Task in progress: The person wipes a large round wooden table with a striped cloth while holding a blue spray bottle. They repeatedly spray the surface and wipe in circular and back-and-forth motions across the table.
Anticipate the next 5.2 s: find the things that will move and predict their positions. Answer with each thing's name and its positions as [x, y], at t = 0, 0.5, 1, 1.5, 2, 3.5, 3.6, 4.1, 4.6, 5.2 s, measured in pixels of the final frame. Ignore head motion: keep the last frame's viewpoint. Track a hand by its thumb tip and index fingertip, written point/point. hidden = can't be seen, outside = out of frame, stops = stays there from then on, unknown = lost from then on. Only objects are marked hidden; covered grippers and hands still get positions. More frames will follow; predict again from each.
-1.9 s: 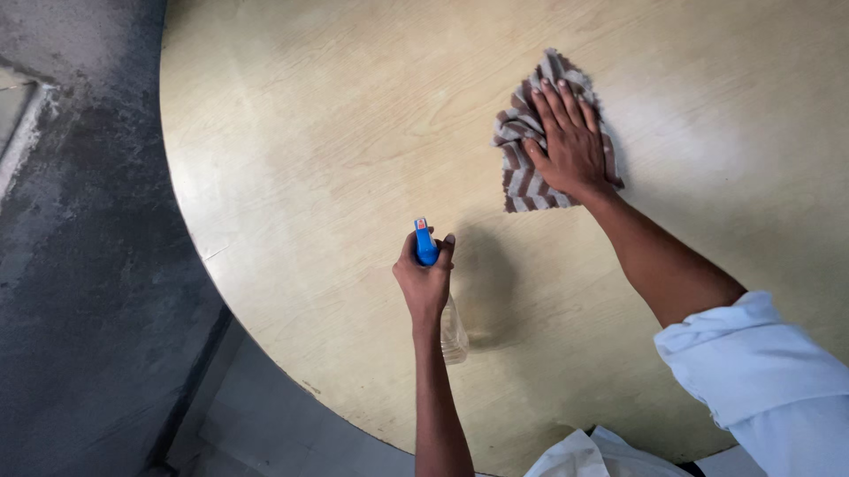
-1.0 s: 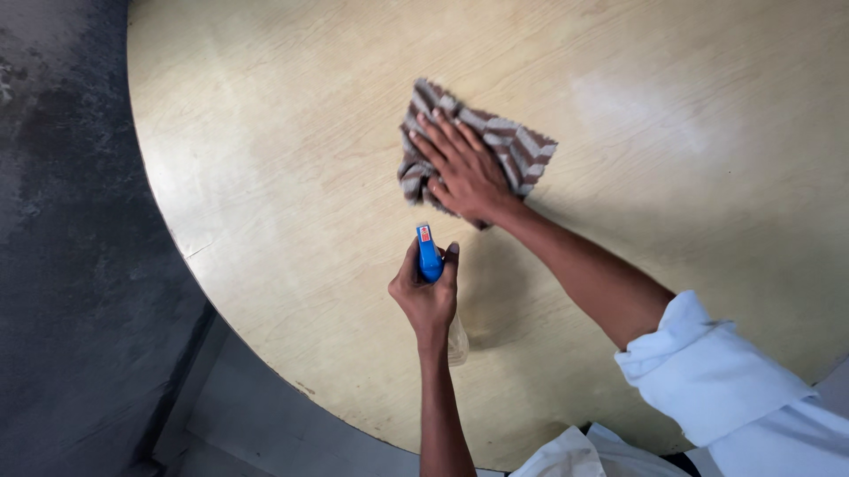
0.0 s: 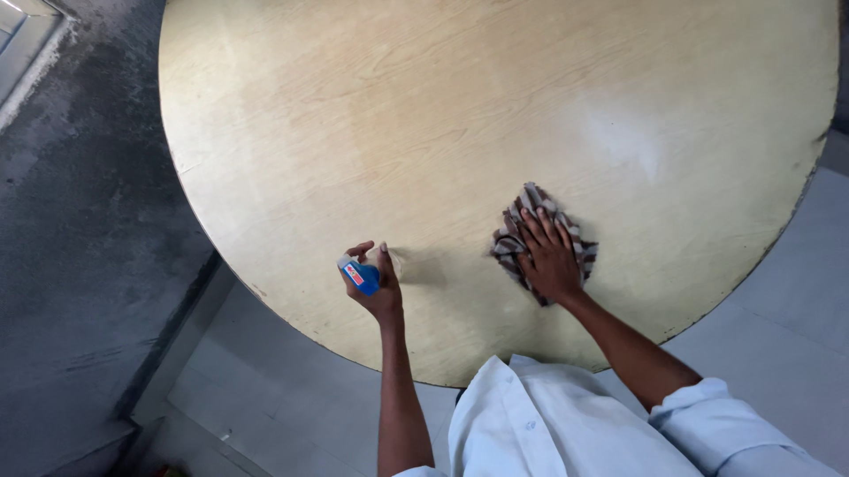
clear spray bottle with blue trigger head: [367, 276] [384, 278] [392, 282] [393, 284] [358, 266] [279, 205] [283, 222] [288, 266] [284, 273] [204, 195]
brown and white striped cloth: [544, 245] [495, 258] [609, 207] [551, 194] [442, 259] [382, 240] [379, 254] [359, 260] [369, 289] [306, 232]
left hand: [380, 246]/[366, 248] [400, 254]/[393, 259] [411, 259]/[405, 262] [411, 261]/[401, 259] [373, 260]/[364, 267] [293, 195]/[294, 204] [296, 215]/[294, 224] [299, 259]/[292, 260] [293, 260]/[288, 269] [215, 182]/[213, 193]
right hand: [520, 254]/[521, 223] [475, 273]/[452, 242] [587, 203]/[601, 168] [510, 205]/[524, 172] [413, 293]/[390, 254] [359, 246]/[363, 216] [357, 262]/[359, 230] [342, 275]/[324, 244] [353, 305]/[327, 276] [281, 253]/[262, 214]

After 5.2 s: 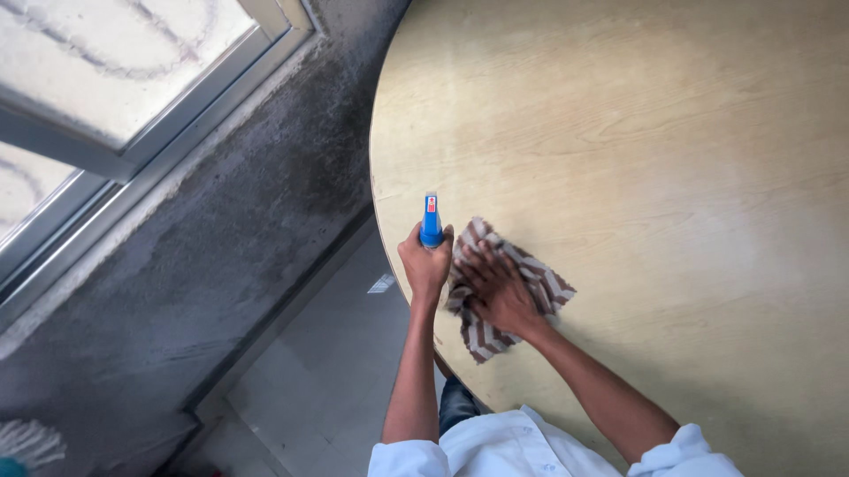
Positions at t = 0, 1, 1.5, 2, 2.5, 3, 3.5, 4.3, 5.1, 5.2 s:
clear spray bottle with blue trigger head: [431, 237] [460, 84] [449, 81] [499, 103] [473, 140] [421, 237] [385, 175] [442, 31] [517, 2] [514, 4]
brown and white striped cloth: [503, 288] [499, 154] [570, 182] [593, 162] [542, 264] [496, 276] [456, 246] [484, 109] [613, 164] [613, 188]
left hand: [449, 227]/[438, 236] [476, 84]/[461, 90] [474, 79]/[467, 80] [516, 101]/[499, 104] [494, 130]/[485, 136] [443, 217]/[432, 220] [409, 159]/[400, 168] [465, 26]/[459, 26] [532, 15]/[513, 11] [532, 18]/[507, 13]
right hand: [468, 303]/[460, 260] [469, 160]/[474, 122] [549, 173]/[577, 149] [570, 151]/[601, 125] [515, 255]/[536, 240] [454, 278]/[461, 241] [426, 251]/[424, 213] [458, 108]/[471, 66] [602, 145]/[630, 141] [604, 169]/[627, 172]

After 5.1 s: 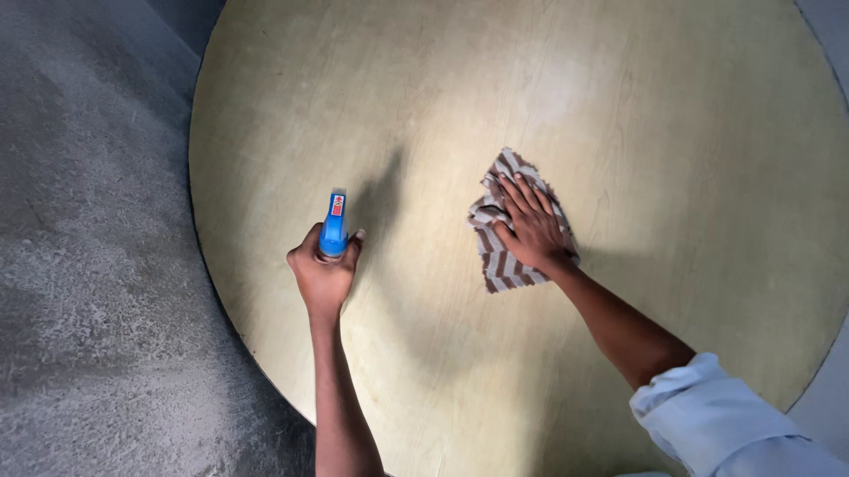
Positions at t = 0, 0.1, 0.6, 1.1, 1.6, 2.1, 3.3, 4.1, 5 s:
clear spray bottle with blue trigger head: [333, 238] [332, 242] [355, 313] [414, 397] [429, 462] [336, 466] [390, 176] [352, 259] [274, 294]
brown and white striped cloth: [520, 225] [542, 238] [580, 308] [576, 308] [572, 316] [479, 376] [414, 307] [495, 172] [416, 240]
left hand: [357, 232]/[339, 248] [359, 234]/[337, 254] [380, 291]/[364, 293] [445, 367]/[410, 360] [439, 419]/[413, 418] [352, 424]/[342, 439] [417, 169]/[396, 181] [372, 235]/[363, 233] [288, 263]/[280, 260]
right hand: [497, 223]/[506, 197] [520, 236]/[531, 215] [553, 302]/[561, 269] [552, 305]/[562, 267] [547, 315]/[553, 285] [451, 406]/[434, 375] [386, 310]/[383, 271] [470, 162]/[488, 129] [384, 265]/[380, 233]

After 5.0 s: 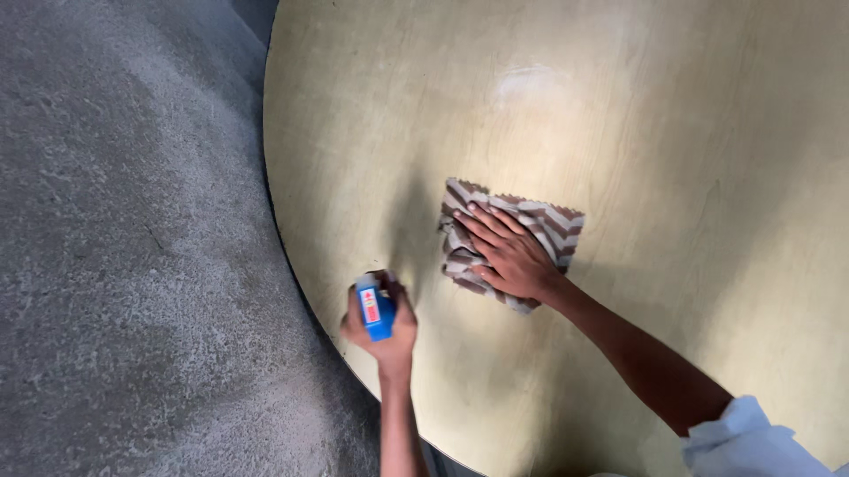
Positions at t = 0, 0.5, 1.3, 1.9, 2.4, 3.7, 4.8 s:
clear spray bottle with blue trigger head: [379, 311] [301, 301] [304, 243] [300, 232] [296, 238] [561, 147] [534, 107]
brown and white striped cloth: [508, 242] [536, 151] [425, 338] [421, 191] [362, 168] [620, 240] [644, 96]
left hand: [390, 278]/[383, 275] [314, 265]/[304, 269] [319, 221]/[303, 226] [316, 206]/[302, 206] [314, 205]/[302, 218] [606, 135]/[611, 115] [567, 98]/[554, 93]
right hand: [473, 269]/[467, 234] [498, 151]/[508, 122] [399, 388]/[372, 352] [405, 217]/[385, 197] [333, 204]/[309, 168] [591, 231]/[610, 208] [613, 81]/[628, 54]

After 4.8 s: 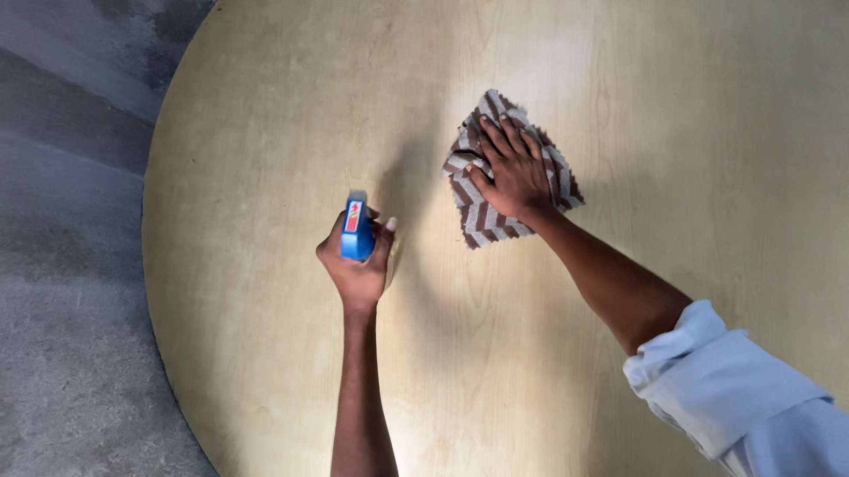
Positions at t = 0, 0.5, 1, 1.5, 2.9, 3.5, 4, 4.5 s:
clear spray bottle with blue trigger head: [358, 238] [347, 266] [344, 270] [348, 264] [449, 373] outside outside outside
brown and white striped cloth: [509, 172] [482, 244] [453, 158] [564, 179] [562, 437] [518, 378] [618, 402] [555, 293]
left hand: [390, 221]/[375, 220] [362, 238]/[354, 234] [359, 244]/[349, 240] [367, 242]/[353, 244] [466, 367]/[451, 359] outside outside outside
right hand: [471, 167]/[484, 135] [442, 272]/[439, 240] [422, 171]/[417, 140] [533, 173]/[547, 153] [532, 455]/[529, 412] [478, 414]/[474, 385] [583, 418]/[573, 380] [510, 315]/[495, 271]

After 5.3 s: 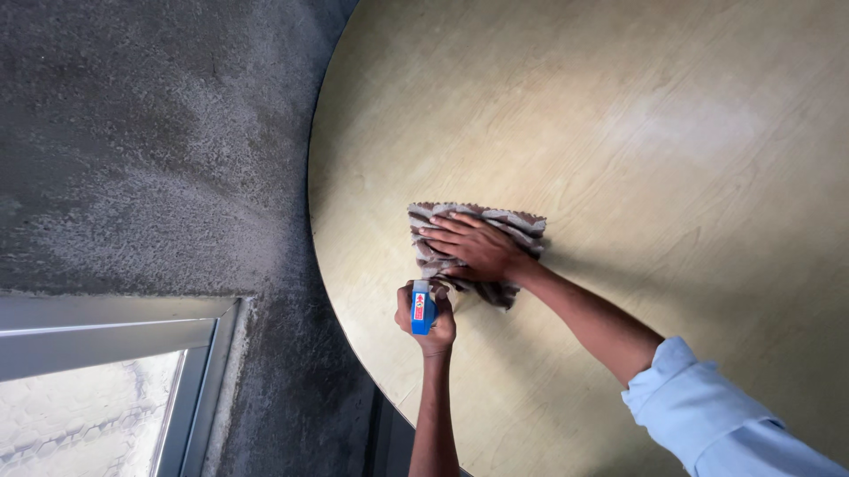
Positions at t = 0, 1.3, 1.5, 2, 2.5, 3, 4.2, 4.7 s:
clear spray bottle with blue trigger head: [423, 310] [424, 297] [424, 285] [517, 253] [615, 226] [628, 219] [632, 212] [661, 233]
brown and white striped cloth: [475, 249] [563, 283] [606, 339] [638, 352] [681, 304] [716, 181] [774, 329] [754, 338]
left hand: [440, 284]/[425, 287] [442, 280]/[430, 280] [444, 272]/[433, 272] [540, 248]/[524, 244] [640, 220]/[618, 213] [648, 206]/[633, 203] [653, 206]/[634, 199] [686, 234]/[659, 226]
right hand: [442, 277]/[425, 237] [535, 271]/[549, 239] [583, 324]/[604, 303] [609, 333]/[634, 311] [644, 292]/[674, 256] [677, 170]/[695, 132] [734, 313]/[762, 281] [718, 338]/[742, 316]

